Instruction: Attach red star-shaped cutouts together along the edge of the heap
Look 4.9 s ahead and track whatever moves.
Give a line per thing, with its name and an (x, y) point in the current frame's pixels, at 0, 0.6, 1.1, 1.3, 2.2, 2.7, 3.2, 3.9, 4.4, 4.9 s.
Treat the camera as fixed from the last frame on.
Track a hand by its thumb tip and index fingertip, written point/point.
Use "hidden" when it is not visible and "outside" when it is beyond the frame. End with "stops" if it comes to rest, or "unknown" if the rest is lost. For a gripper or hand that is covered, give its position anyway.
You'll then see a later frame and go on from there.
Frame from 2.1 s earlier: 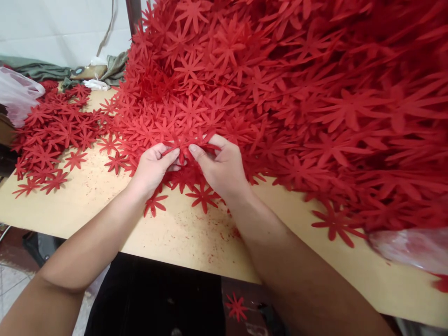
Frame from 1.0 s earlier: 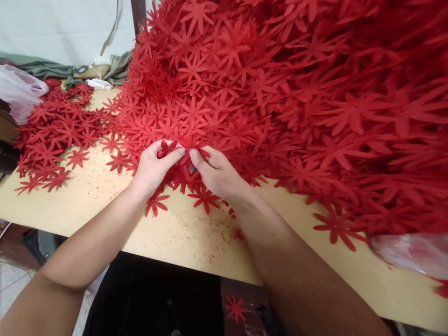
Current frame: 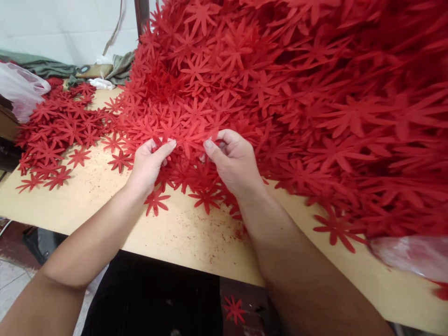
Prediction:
stack of red star-shaped cutouts: (190, 143) (193, 140) (192, 145) (193, 145) (184, 150) (225, 129) (195, 145) (183, 150) (191, 146) (190, 146)
left hand: (179, 139)/(171, 144) (181, 139)/(173, 143) (193, 148)/(184, 147) (183, 143)/(176, 145) (194, 146)/(178, 166) (191, 154)/(187, 157) (193, 150)/(191, 141) (178, 140)/(173, 144) (182, 140)/(171, 152) (181, 142)/(173, 154)
right hand: (200, 138)/(210, 146) (206, 138)/(213, 137) (192, 145)/(202, 158) (204, 135)/(216, 152) (178, 161)/(180, 153) (219, 128)/(220, 134) (191, 141)/(207, 162) (182, 158)/(194, 164) (193, 151)/(199, 156) (194, 143)/(204, 149)

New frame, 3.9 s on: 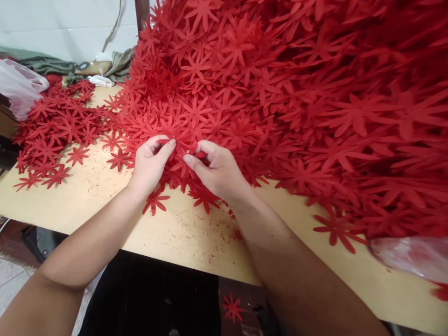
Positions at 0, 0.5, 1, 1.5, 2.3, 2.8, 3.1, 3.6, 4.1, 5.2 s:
stack of red star-shaped cutouts: (182, 148) (190, 145) (190, 145) (192, 148) (193, 141) (195, 147) (186, 145) (192, 144) (200, 145) (187, 143)
left hand: (177, 139)/(172, 143) (181, 138)/(170, 151) (181, 140)/(173, 153) (189, 142)/(175, 160) (186, 145)/(173, 157) (188, 151)/(180, 149) (179, 142)/(167, 153) (187, 135)/(171, 154) (184, 144)/(179, 131) (190, 146)/(185, 152)
right hand: (181, 157)/(193, 163) (193, 150)/(198, 154) (193, 142)/(204, 148) (182, 152)/(190, 151) (201, 138)/(204, 131) (204, 132)/(213, 150) (188, 149)/(189, 140) (198, 143)/(205, 147) (196, 143)/(201, 147) (183, 148)/(191, 156)

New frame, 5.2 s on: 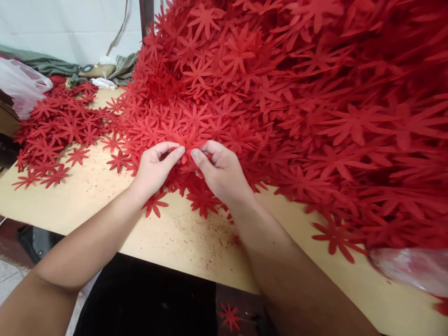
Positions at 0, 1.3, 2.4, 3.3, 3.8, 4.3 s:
stack of red star-shaped cutouts: (188, 147) (195, 144) (228, 145) (232, 134) (224, 140) (210, 145)
left hand: (191, 149)/(185, 156) (173, 145)/(171, 138) (161, 156)/(171, 131) (93, 140)/(87, 133) (110, 104)/(102, 105) unknown
right hand: (183, 152)/(190, 160) (206, 145)/(211, 145) (217, 142)/(222, 141) (218, 141)/(228, 123) (219, 141)/(213, 127) (201, 137)/(201, 152)

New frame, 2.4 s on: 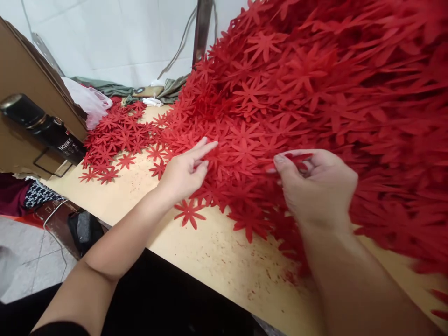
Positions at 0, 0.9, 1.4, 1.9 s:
stack of red star-shaped cutouts: (288, 163) (295, 152) (286, 157) (267, 162)
left hand: (205, 167)/(220, 144) (141, 146)/(137, 140) (166, 118)/(158, 118) unknown
right hand: (274, 158)/(281, 158) (274, 157)/(289, 140) (280, 158)/(272, 143) (258, 152)/(254, 168)

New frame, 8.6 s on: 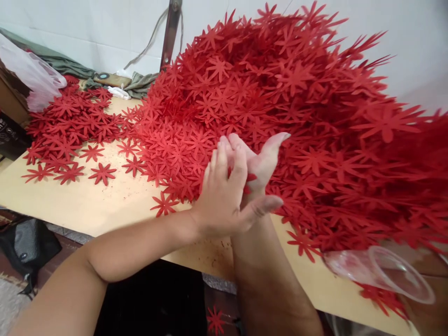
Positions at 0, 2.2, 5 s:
stack of red star-shaped cutouts: (246, 177) (215, 158) (222, 158)
left hand: (281, 185)/(239, 139) (213, 146)/(228, 148) (217, 155)/(217, 155)

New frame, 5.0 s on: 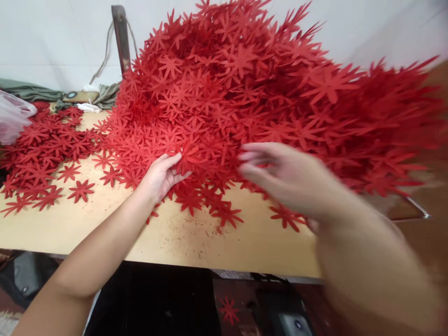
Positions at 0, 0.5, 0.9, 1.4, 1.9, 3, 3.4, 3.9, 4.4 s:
stack of red star-shaped cutouts: (188, 155) (182, 147) (190, 147) (178, 149) (178, 152) (185, 148) (182, 149) (183, 149) (201, 150)
left hand: (182, 153)/(182, 153) (180, 156)/(175, 145) (191, 159)/(183, 149) (181, 148)/(173, 157) (173, 146)/(164, 155) (184, 152)/(171, 151) (184, 155)/(176, 146) (179, 152)/(173, 147) (164, 149)/(161, 139)
right hand: (274, 179)/(278, 163) (182, 151)/(190, 148) (188, 149)/(189, 149) (179, 154)/(181, 160) (182, 156)/(188, 157) (188, 146)/(195, 136) (181, 152)/(191, 156) (187, 150)/(190, 153) (194, 142)/(203, 149)

